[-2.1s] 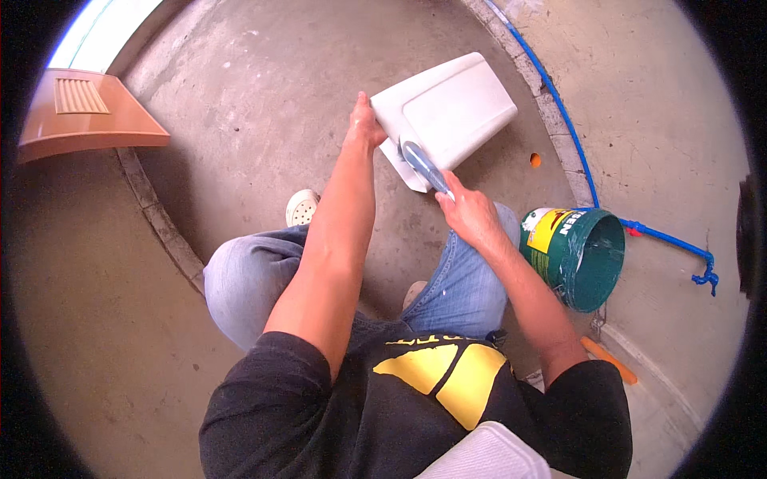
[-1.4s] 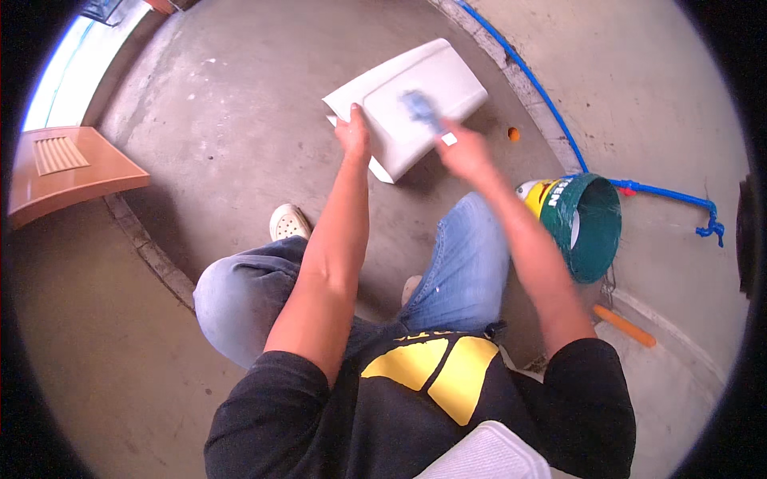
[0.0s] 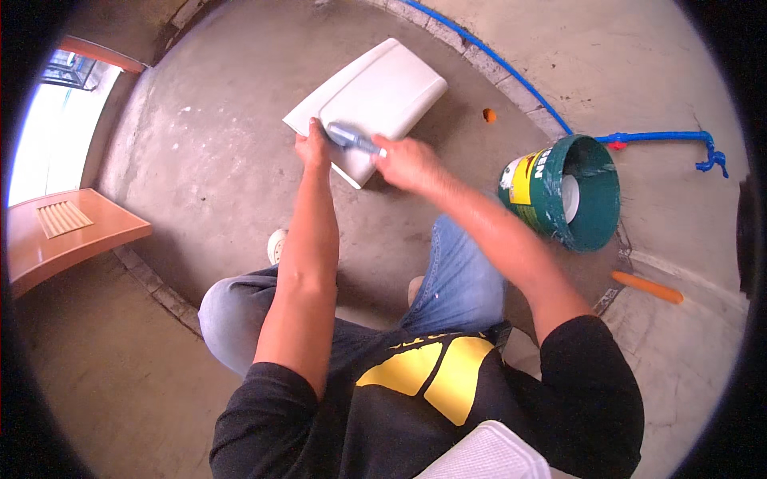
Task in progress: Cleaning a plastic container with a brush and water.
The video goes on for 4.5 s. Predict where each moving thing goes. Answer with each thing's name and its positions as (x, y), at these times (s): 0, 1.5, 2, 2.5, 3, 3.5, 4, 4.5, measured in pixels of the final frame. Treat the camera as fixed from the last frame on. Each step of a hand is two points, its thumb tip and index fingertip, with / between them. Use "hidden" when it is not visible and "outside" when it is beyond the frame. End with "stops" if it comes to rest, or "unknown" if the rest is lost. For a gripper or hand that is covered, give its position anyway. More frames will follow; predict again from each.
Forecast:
white plastic bin: (369, 108) (375, 85) (377, 77) (373, 73) (378, 91) (379, 98) (379, 88) (367, 83)
blue scrub brush: (360, 143) (449, 71) (456, 60) (429, 72) (419, 66) (392, 89) (448, 87) (453, 71)
left hand: (314, 119)/(314, 123) (320, 79)/(329, 84) (295, 77)/(320, 81) (298, 77)/(312, 84) (313, 85)/(320, 93) (318, 96)/(324, 104) (315, 82)/(323, 93) (296, 76)/(304, 84)
right hand: (383, 148)/(386, 132) (447, 97)/(453, 81) (456, 80)/(462, 68) (426, 102)/(432, 86) (430, 87)/(433, 71) (425, 100)/(427, 80) (460, 113)/(471, 98) (450, 92)/(461, 83)

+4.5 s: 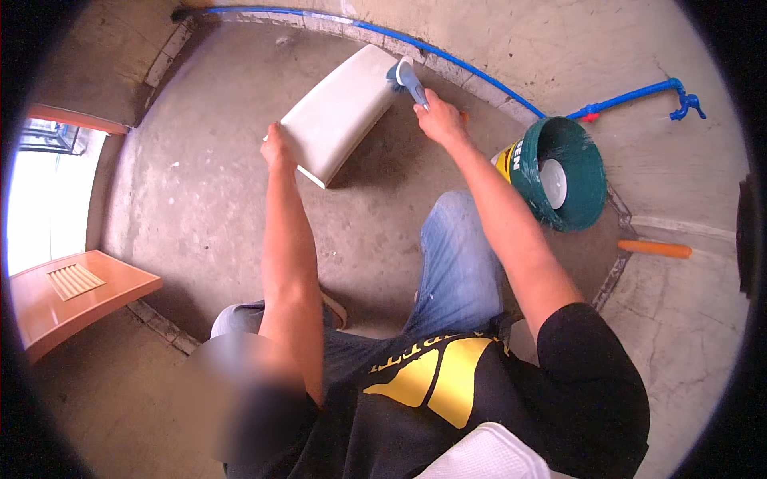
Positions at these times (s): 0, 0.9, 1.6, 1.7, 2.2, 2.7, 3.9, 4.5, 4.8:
white plastic bin: (339, 115) (346, 115) (352, 115) (346, 126) (361, 91) (384, 66) (433, 80) stops
blue scrub brush: (413, 87) (350, 149) (399, 65) (354, 96) (460, 71) (518, 84) (331, 86) (315, 108) (329, 86)
white plastic water dipper: (552, 183) (552, 183) (552, 183) (552, 183) (552, 183) (552, 183) (576, 185) (551, 167) (539, 168)
left hand: (273, 121)/(282, 127) (277, 123)/(286, 121) (287, 123)/(292, 126) (277, 137)/(283, 138) (317, 99)/(310, 113) (423, 101)/(419, 90) (366, 71)/(355, 88) (325, 85)/(321, 104) (345, 80)/(337, 91)
right hand: (414, 109)/(424, 97) (370, 168)/(370, 143) (386, 89)/(396, 74) (355, 123)/(360, 102) (451, 84)/(457, 81) (508, 101)/(507, 102) (564, 169)/(562, 166) (536, 173)/(539, 171) (544, 187)/(545, 192)

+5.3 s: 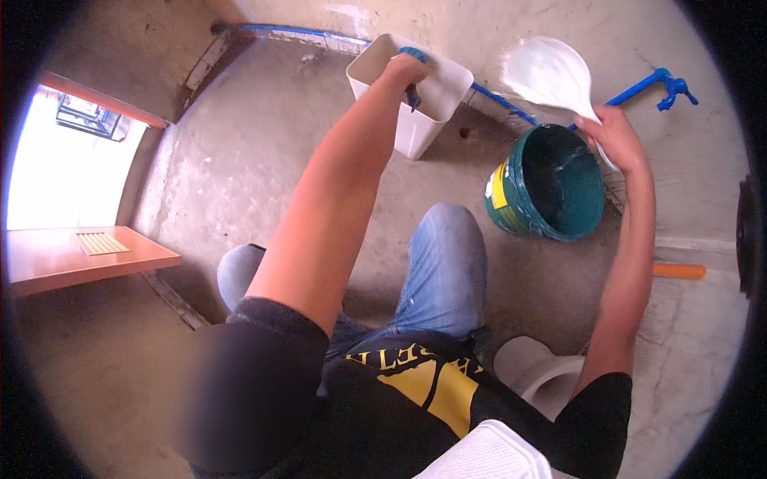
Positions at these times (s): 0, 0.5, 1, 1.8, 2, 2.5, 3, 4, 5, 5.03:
white plastic bin: (415, 98) (415, 98) (444, 105) (435, 97) (456, 110) (443, 123) (431, 106) (395, 113) (406, 123) (383, 120)
blue scrub brush: (411, 78) (439, 96) (436, 89) (383, 57) (379, 77) (372, 112) (356, 113) (350, 165) (334, 152) (315, 149)
white plastic water dipper: (558, 84) (519, 70) (553, 95) (544, 106) (557, 106) (549, 94) (522, 68) (491, 53) (537, 149) (539, 152)
left hand: (435, 88)/(432, 93) (458, 98)/(448, 97) (420, 109)/(416, 98) (412, 68)/(403, 73) (404, 78)/(401, 88) (391, 106)/(391, 119) (375, 99)/(382, 113) (347, 152)/(364, 147) (340, 141)/(345, 160) (339, 142)/(342, 160)
right hand: (586, 132)/(593, 143) (536, 89)/(545, 98) (561, 123)/(568, 135) (561, 139)/(568, 150) (568, 138)/(575, 150) (562, 124)/(573, 132) (541, 91)/(553, 103) (518, 77)/(529, 65) (511, 138)/(526, 120) (491, 130)/(505, 108)

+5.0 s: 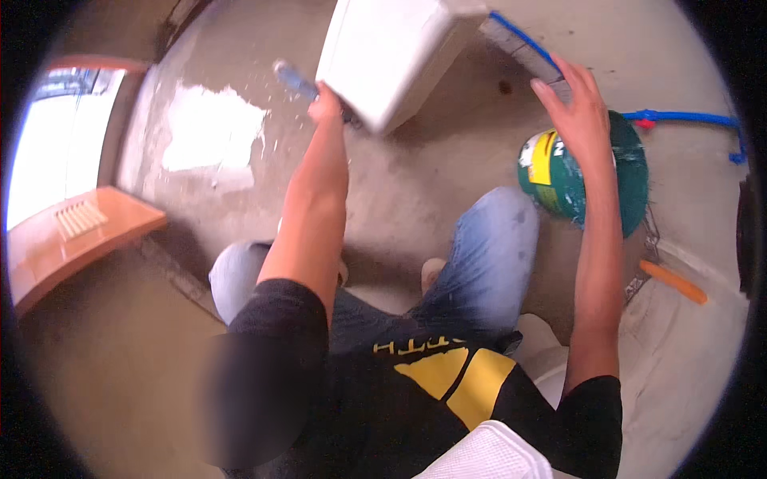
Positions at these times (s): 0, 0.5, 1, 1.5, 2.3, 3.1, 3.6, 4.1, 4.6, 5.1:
white plastic bin: (393, 54) (390, 69) (365, 72) (377, 103) (379, 57) (388, 49) (377, 50) (396, 40) (395, 48) (393, 46)
blue scrub brush: (307, 89) (302, 87) (320, 61) (328, 6) (387, 53) outside (387, 55) outside outside (493, 9)
white plastic water dipper: (602, 128) (604, 178) stops
left hand: (336, 79)/(340, 100) (322, 86)/(318, 104) (267, 17)/(296, 29) (353, 2)/(363, 17) (320, 36)/(333, 41) (317, 33)/(343, 36) (311, 40)/(337, 40) (326, 29)/(337, 36) (385, 30)/(343, 13) (385, 27)/(333, 12)
right hand: (550, 92)/(567, 68) (409, 52)/(397, 28) (356, 95)/(355, 67) (372, 43)/(358, 0) (432, 59)/(434, 37) outside (429, 69)/(429, 44) outside outside (482, 19)/(486, 29)

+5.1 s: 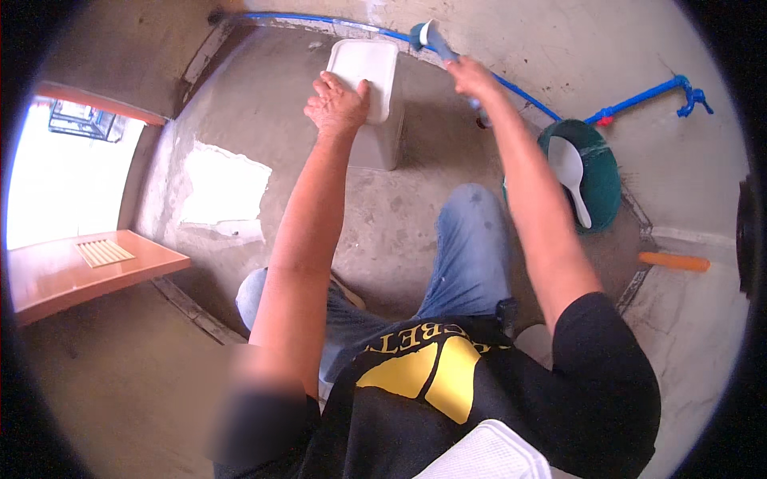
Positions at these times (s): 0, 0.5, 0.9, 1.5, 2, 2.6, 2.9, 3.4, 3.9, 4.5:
white plastic bin: (370, 101) (305, 115) (309, 130) (336, 149) (356, 158) (364, 158) (358, 147) (331, 141) (326, 137) (300, 141)
blue scrub brush: (446, 53) (370, 115) (347, 92) (415, 94) (422, 127) (369, 112) (374, 98) (353, 111) (388, 117) (326, 117)
left hand: (362, 84)/(319, 76) (269, 113)/(238, 101) (281, 161)/(250, 123) (306, 191)/(267, 138) (320, 222)/(292, 160) (328, 223)/(310, 161) (332, 209)/(310, 144) (308, 168)/(268, 121) (301, 157)/(264, 127) (258, 162)/(227, 156)
right hand: (439, 64)/(444, 71) (378, 129)/(385, 126) (351, 114)/(357, 101) (415, 99)/(414, 103) (430, 131)/(436, 133) (388, 118)/(385, 119) (397, 107)/(389, 105) (379, 127)/(380, 109) (392, 131)/(397, 133) (338, 135)/(345, 130)

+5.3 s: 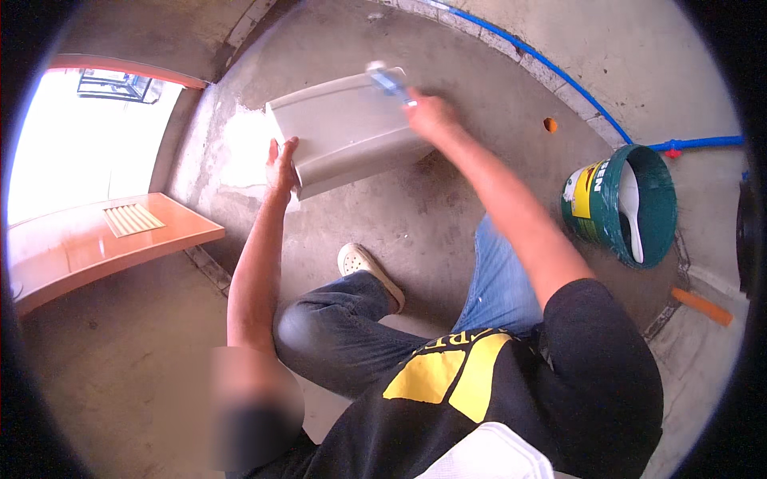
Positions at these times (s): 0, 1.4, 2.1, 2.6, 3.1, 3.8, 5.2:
white plastic bin: (348, 132) (345, 129) (351, 125) (368, 104) (370, 105) (381, 99) (349, 130)
blue scrub brush: (395, 87) (442, 146) (453, 121) (424, 95) (399, 88) (360, 102) (387, 102)
left hand: (295, 139)/(281, 137) (293, 130)/(284, 134) (280, 123)/(281, 142) (317, 120)/(280, 100) (358, 151)/(297, 84) (357, 146)/(311, 75) (292, 125)/(269, 125)
right hand: (401, 107)/(406, 94) (443, 168)/(451, 164) (454, 146)/(457, 151) (431, 119)/(442, 113) (414, 112)/(426, 98) (382, 126)/(392, 97) (401, 129)/(409, 114)

